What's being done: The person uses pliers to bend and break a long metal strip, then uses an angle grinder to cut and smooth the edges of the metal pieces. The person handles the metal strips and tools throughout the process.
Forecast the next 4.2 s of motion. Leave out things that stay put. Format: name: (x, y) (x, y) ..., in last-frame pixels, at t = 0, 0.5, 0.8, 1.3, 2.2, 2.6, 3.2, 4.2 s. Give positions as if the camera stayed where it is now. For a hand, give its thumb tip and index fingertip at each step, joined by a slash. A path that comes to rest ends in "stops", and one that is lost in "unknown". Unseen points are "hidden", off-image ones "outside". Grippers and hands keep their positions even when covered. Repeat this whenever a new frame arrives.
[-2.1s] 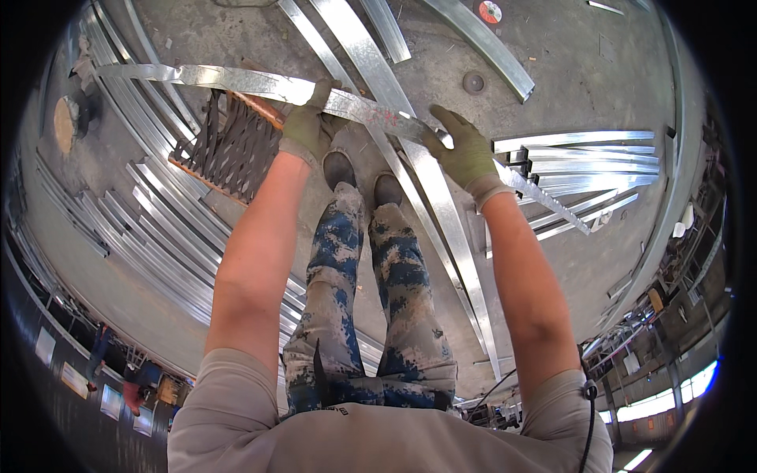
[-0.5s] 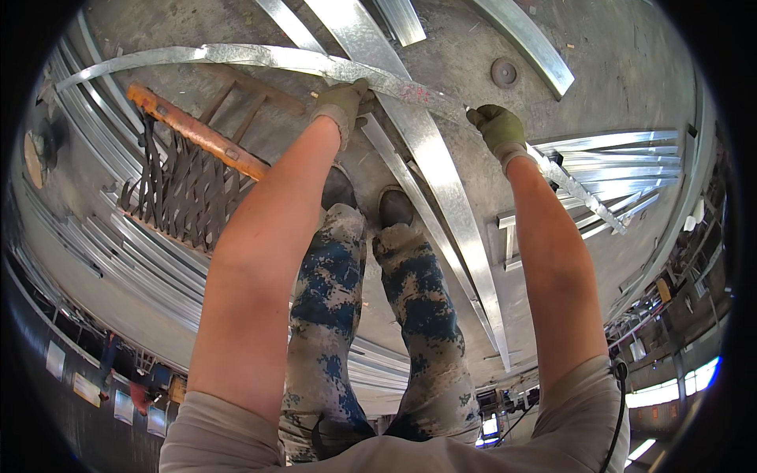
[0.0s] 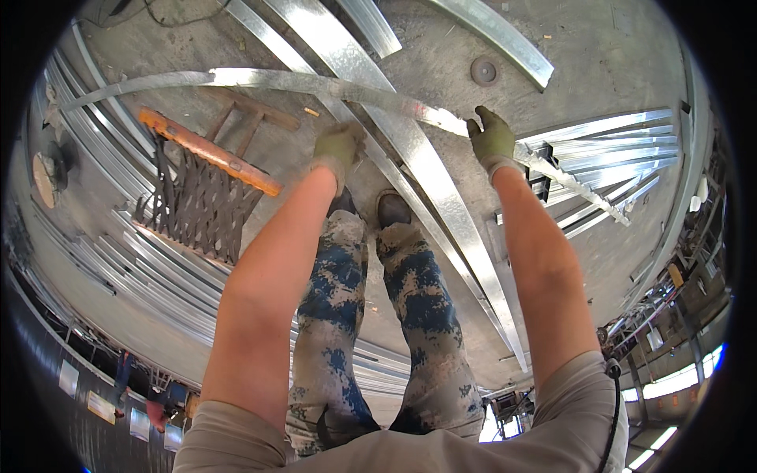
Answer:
left hand: (359, 125)/(360, 129) (318, 252)/(318, 233) unknown
right hand: (467, 121)/(476, 110) (440, 230)/(442, 220) (495, 217)/(495, 205) (496, 235)/(495, 224) (528, 260)/(523, 247) (552, 268)/(545, 251) (589, 250)/(581, 247) (550, 294)/(546, 289)

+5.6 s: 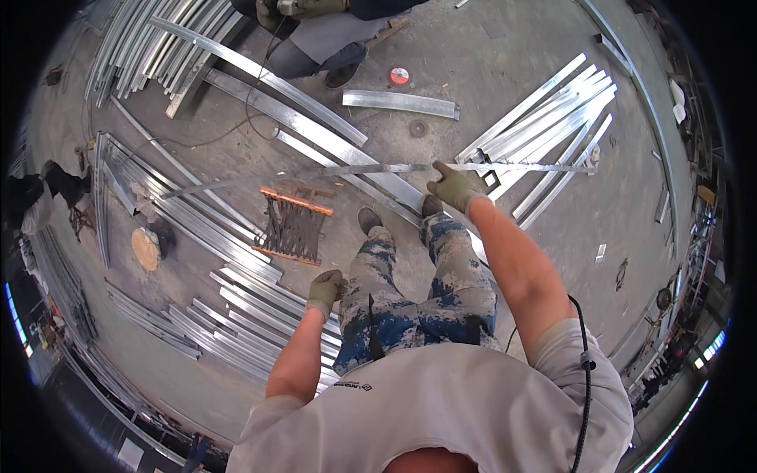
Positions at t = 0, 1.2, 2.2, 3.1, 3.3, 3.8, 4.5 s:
red-labelled cutting disc: (400, 76) (398, 76) (409, 80) (369, 102) (350, 109) (353, 129) (349, 103)
wooden folding stool with woven seat: (293, 227) (286, 218) (291, 220) (308, 261) (326, 279) (336, 291) (331, 289)
left hand: (340, 272)/(341, 273) (297, 204)/(272, 208) (300, 205)/(276, 208) (333, 248)/(303, 245) (348, 262)/(323, 264) (355, 272)/(334, 272) (337, 247)/(323, 256)
right hand: (432, 186)/(437, 166) (397, 84)/(404, 61) (417, 71)/(420, 71) (376, 85)/(374, 86) (366, 93)/(363, 94) (361, 120)/(358, 122) (369, 99)/(365, 101)

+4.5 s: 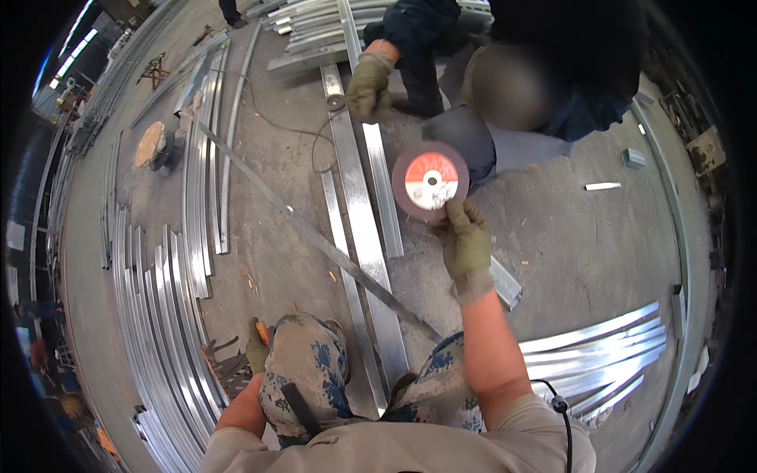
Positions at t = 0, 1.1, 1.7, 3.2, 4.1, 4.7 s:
long thin metal strip: (334, 253) (334, 253) (334, 253) (334, 253) (391, 282) (389, 287)
red-labelled cutting disc: (431, 181) (541, 45) (541, 45) hidden hidden hidden
wooden folding stool with woven seat: (232, 361) (233, 361) hidden hidden (333, 393) (333, 393)
left hand: (279, 331)/(258, 324) (286, 333)/(281, 328) (295, 354)/(293, 350) (308, 268)/(318, 261) (358, 285)/(370, 279) (366, 295)/(375, 287)
right hand: (455, 201)/(447, 201) (393, 238)/(390, 242) (395, 280)/(392, 282) (470, 367)/(478, 359) (452, 326)/(460, 337) (451, 329)/(460, 340)

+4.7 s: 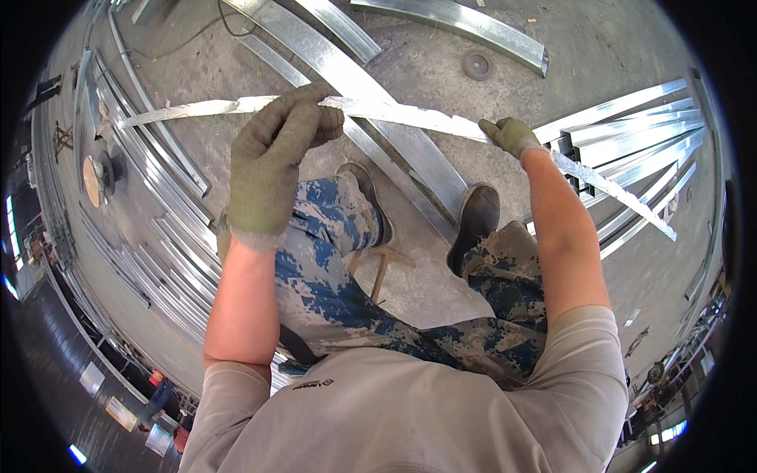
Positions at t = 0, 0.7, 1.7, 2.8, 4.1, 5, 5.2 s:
long thin metal strip: (384, 111) (369, 105) (372, 107) (383, 106) (265, 146) stops
left hand: (308, 104)/(325, 91) (274, 106)/(285, 90) (202, 154)/(230, 115) (211, 145)/(230, 111) (273, 95)/(293, 76) (311, 91)/(332, 74) (318, 87)/(338, 73)
right hand: (481, 123)/(499, 135) (484, 121)/(502, 128) (491, 126)/(507, 130) (493, 123)/(508, 122) (504, 204)/(503, 170) (493, 180)/(496, 143) (498, 175)/(499, 143)

